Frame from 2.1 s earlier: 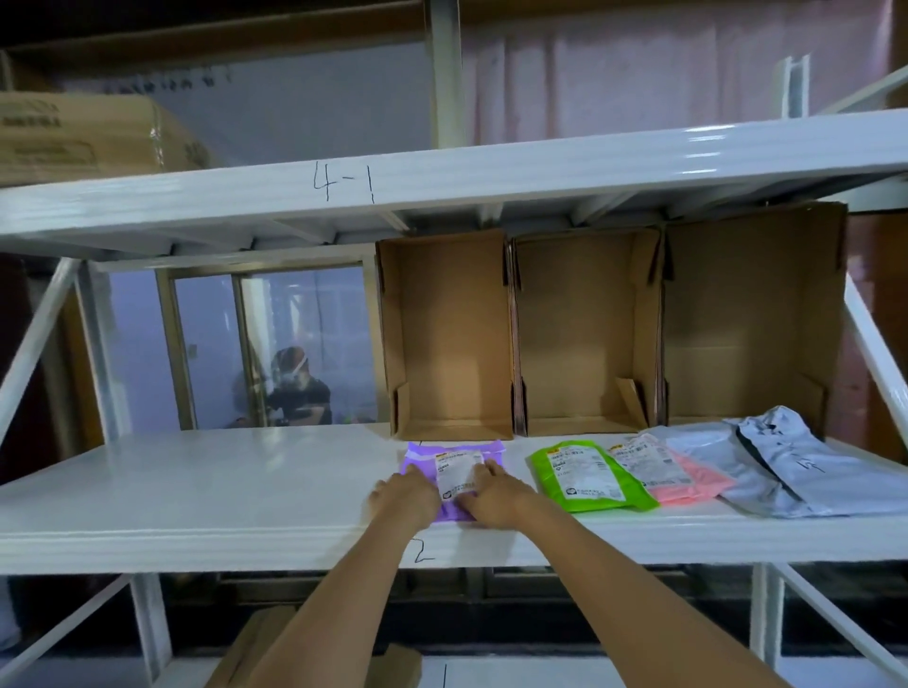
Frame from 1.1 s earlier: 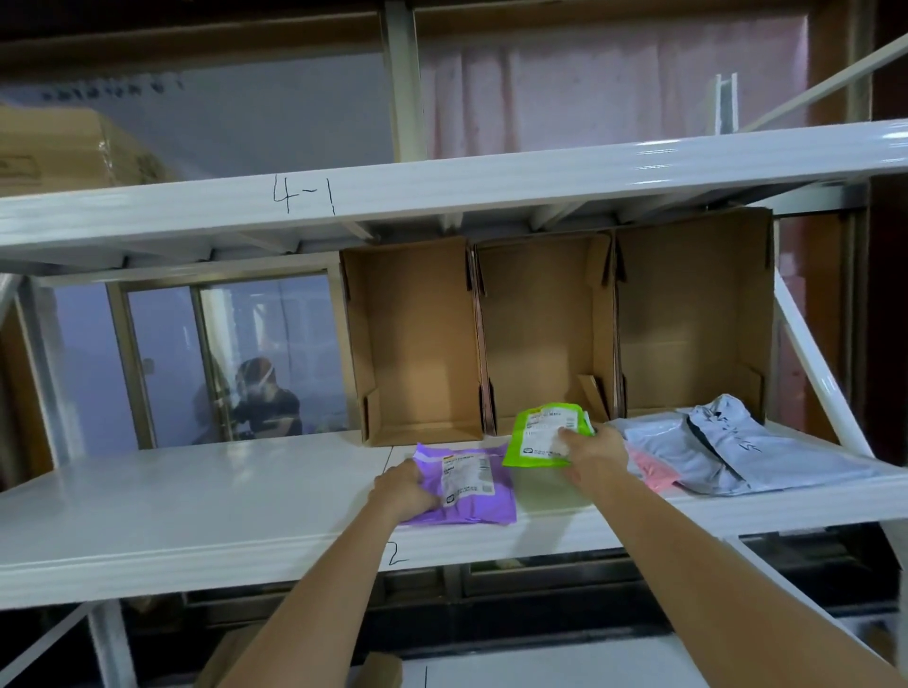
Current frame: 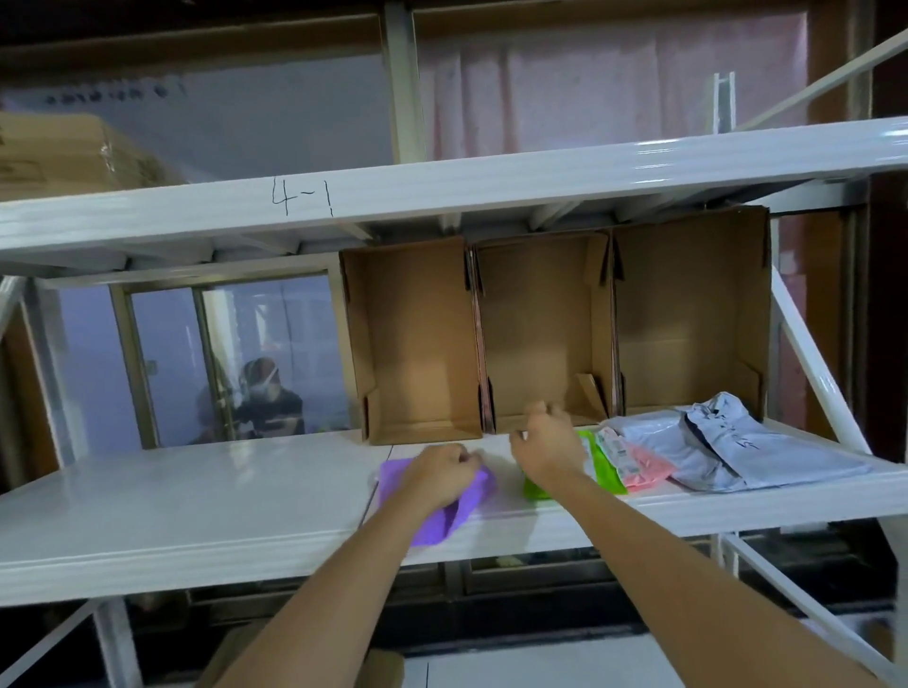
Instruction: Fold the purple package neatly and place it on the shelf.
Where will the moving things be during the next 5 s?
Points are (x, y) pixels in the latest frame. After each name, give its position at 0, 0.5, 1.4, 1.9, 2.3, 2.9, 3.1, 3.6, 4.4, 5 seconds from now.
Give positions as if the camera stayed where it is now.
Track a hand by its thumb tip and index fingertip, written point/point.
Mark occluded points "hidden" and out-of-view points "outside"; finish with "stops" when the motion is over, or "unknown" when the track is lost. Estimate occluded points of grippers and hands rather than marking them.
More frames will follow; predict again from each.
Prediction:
flat purple package: (433, 499) (427, 512) (437, 490) (439, 493) (442, 482) (438, 477) (437, 479) (441, 491) (444, 483) (447, 479)
left hand: (481, 456)/(470, 480) (419, 466)/(418, 456) (428, 467)/(429, 462) (421, 469)/(408, 464) (418, 459)/(410, 458) (423, 490)/(414, 465) (420, 495)/(411, 468) (423, 460)/(424, 455) (440, 464)/(426, 457) (420, 459)/(418, 458)
right hand: (519, 431)/(533, 415) (420, 434)/(427, 446) (428, 460)/(440, 462) (431, 461)/(464, 456) (435, 463)/(444, 452) (443, 477)/(458, 454) (443, 489)/(456, 467) (435, 441)/(443, 451) (443, 459)/(475, 449) (441, 484)/(461, 459)

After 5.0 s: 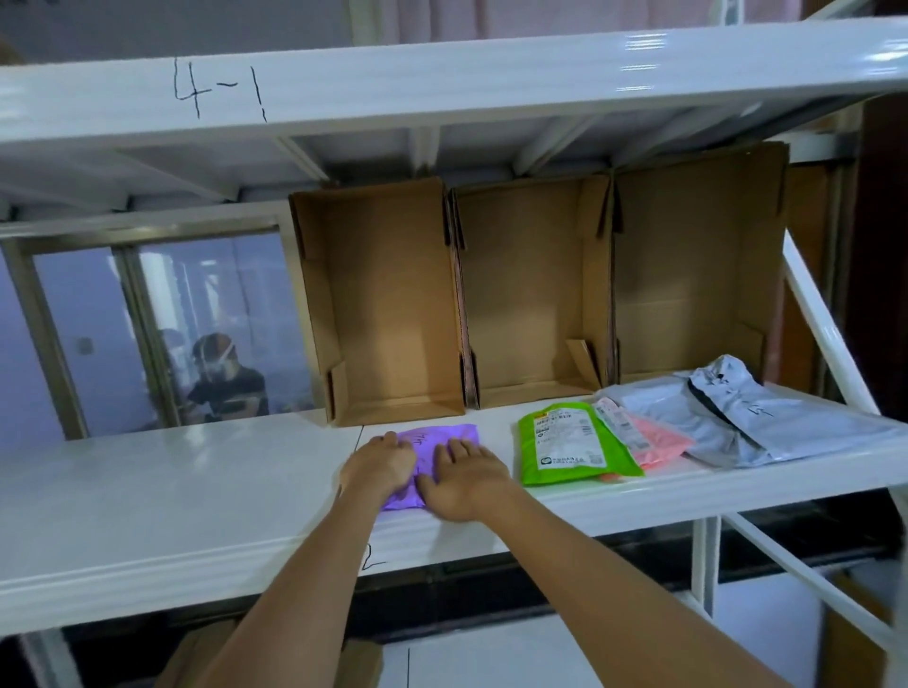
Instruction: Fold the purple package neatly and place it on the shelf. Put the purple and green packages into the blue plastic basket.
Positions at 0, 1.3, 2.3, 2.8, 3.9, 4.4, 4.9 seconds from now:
flat purple package: (428, 462) (400, 421) (443, 470) (432, 484) (498, 479) (680, 635) outside
green package: (570, 443) (570, 443) (561, 433) (458, 444) (529, 482) (722, 635) outside
left hand: (396, 441)/(393, 439) (359, 393)/(400, 406) (433, 484)/(372, 456) (410, 482)/(379, 459) (491, 511)/(484, 483) (675, 681)/(651, 630) outside
right hand: (422, 470)/(444, 439) (395, 415)/(391, 408) (568, 428)/(584, 423) (469, 450)/(510, 430) (539, 475)/(531, 463) (729, 635)/(702, 617) outside

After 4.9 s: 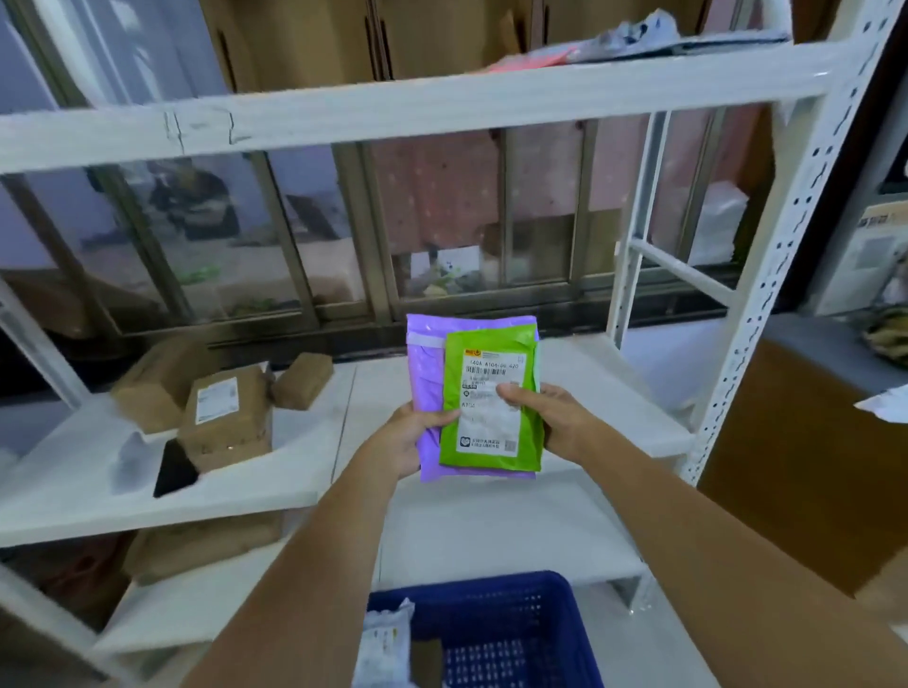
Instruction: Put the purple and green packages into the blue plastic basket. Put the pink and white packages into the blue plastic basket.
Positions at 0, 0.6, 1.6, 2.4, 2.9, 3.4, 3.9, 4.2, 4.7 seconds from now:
flat purple package: (468, 396) (481, 538) (501, 657) (518, 660) (516, 668) (515, 679) (515, 679) (515, 679) hidden
green package: (491, 399) (500, 548) (518, 665) (534, 672) (529, 677) outside outside outside hidden
left hand: (464, 421)/(465, 404) (478, 555)/(478, 528) (499, 678)/(496, 663) (517, 681)/(523, 669) (513, 683)/(507, 671) (485, 668)/(481, 672) (449, 620)/(455, 624) (444, 574)/(434, 584) (397, 284)/(371, 311)
right hand: (495, 398)/(491, 394) (502, 540)/(501, 532) (523, 658)/(524, 646) (542, 665)/(542, 655) (538, 663)/(556, 651) (550, 661)/(559, 651) (523, 637)/(529, 646) (504, 583)/(509, 585) (477, 285)/(493, 296)

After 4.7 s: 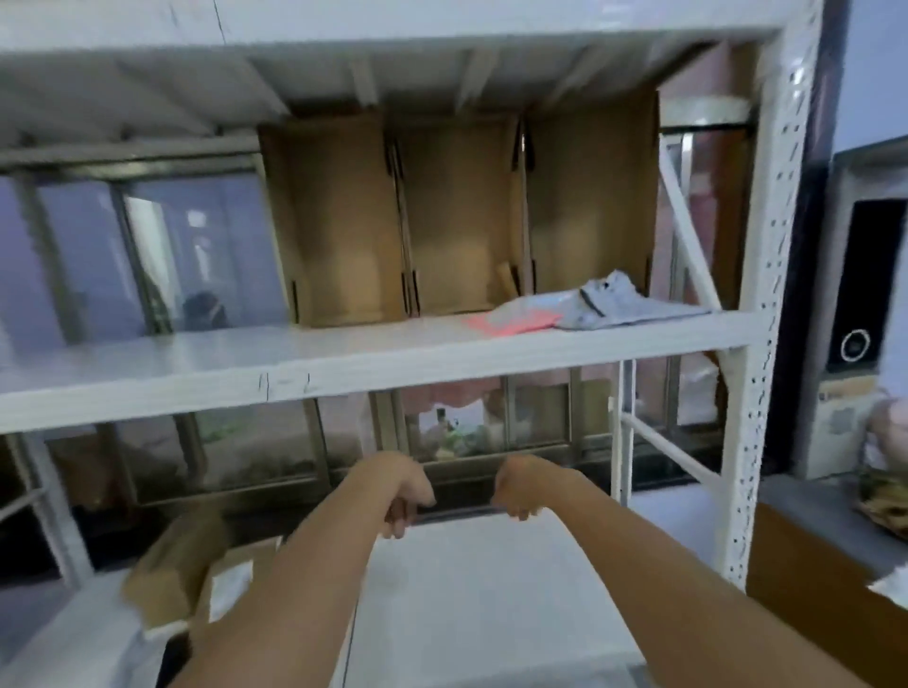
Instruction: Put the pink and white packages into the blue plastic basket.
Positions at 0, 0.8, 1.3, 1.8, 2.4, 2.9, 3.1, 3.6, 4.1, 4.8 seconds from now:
pink package: (514, 321) (526, 301) (511, 312) (535, 261) (518, 307) (515, 302) (506, 305) (483, 335) (473, 340) (479, 371)
gray-white package with black markings: (610, 305) (605, 280) (612, 286) (581, 288) (556, 314) (551, 318) (550, 322) (530, 349) (518, 356) (514, 371)
left hand: (429, 499)/(407, 524) (518, 302)/(499, 301) (485, 329)/(485, 329) (511, 278)/(513, 277) (482, 306)/(450, 310) (507, 298)/(499, 309) (497, 317)/(486, 302) (479, 331)/(462, 333) (466, 321)/(454, 335) (471, 315)/(441, 324)
right hand: (496, 497)/(510, 505) (577, 301)/(600, 291) (599, 338)/(578, 319) (520, 342)/(512, 327) (551, 276)/(572, 282) (544, 285)/(575, 299) (546, 277)/(574, 292) (523, 266)/(568, 294) (490, 303)/(550, 298) (500, 321)/(554, 303)

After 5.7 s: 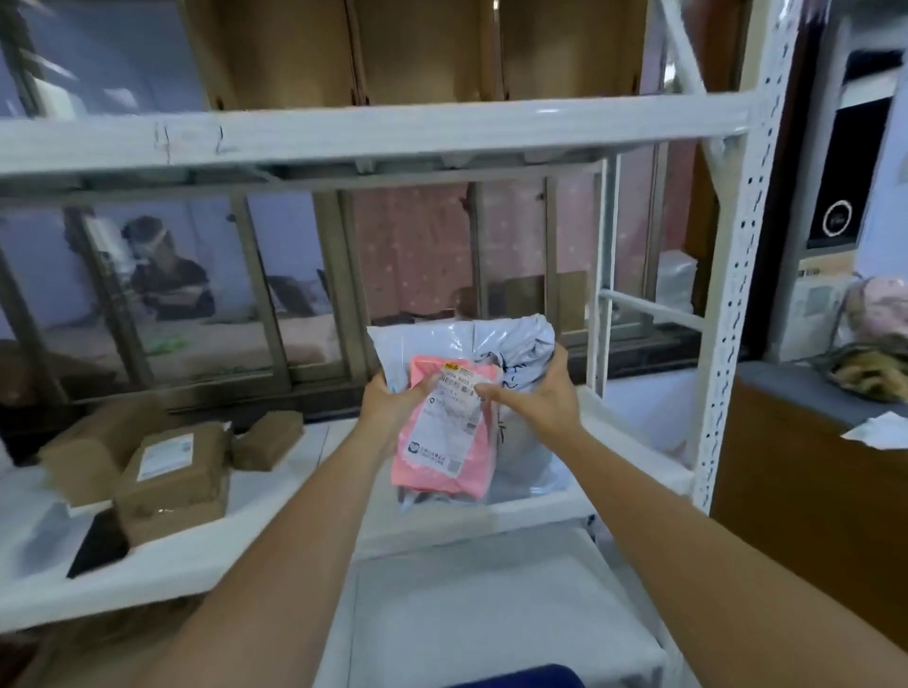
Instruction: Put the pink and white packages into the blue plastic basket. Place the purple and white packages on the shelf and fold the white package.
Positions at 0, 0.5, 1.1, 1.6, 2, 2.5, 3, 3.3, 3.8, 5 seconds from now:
pink package: (447, 427) (461, 654) outside outside outside outside outside outside outside outside
gray-white package with black markings: (480, 411) outside outside outside outside outside outside outside outside outside
left hand: (442, 379)/(426, 376) (459, 615)/(445, 609) outside outside outside outside outside outside outside outside
right hand: (478, 390)/(532, 345) (495, 629)/(545, 565) outside outside outside outside outside outside outside outside

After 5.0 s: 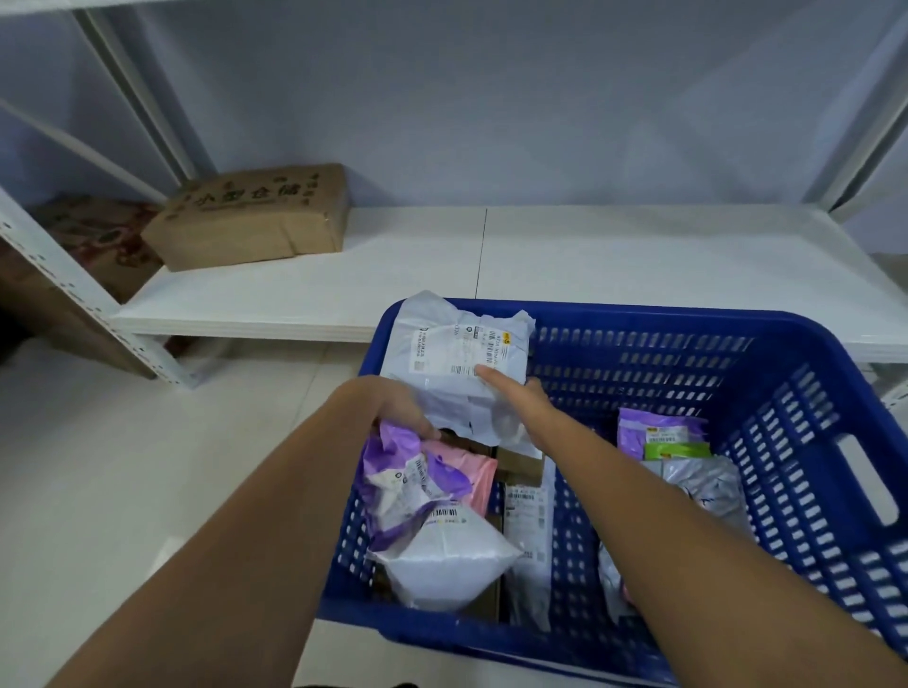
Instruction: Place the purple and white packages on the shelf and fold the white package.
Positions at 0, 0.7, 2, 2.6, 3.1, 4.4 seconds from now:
crumpled purple package: (406, 485) (399, 485) outside hidden hidden hidden
puffy white package with label: (461, 369) (468, 360) outside hidden hidden hidden
left hand: (436, 437)/(413, 434) (394, 446)/(395, 431) outside unknown
right hand: (476, 364)/(515, 381) (490, 350)/(524, 371) outside unknown

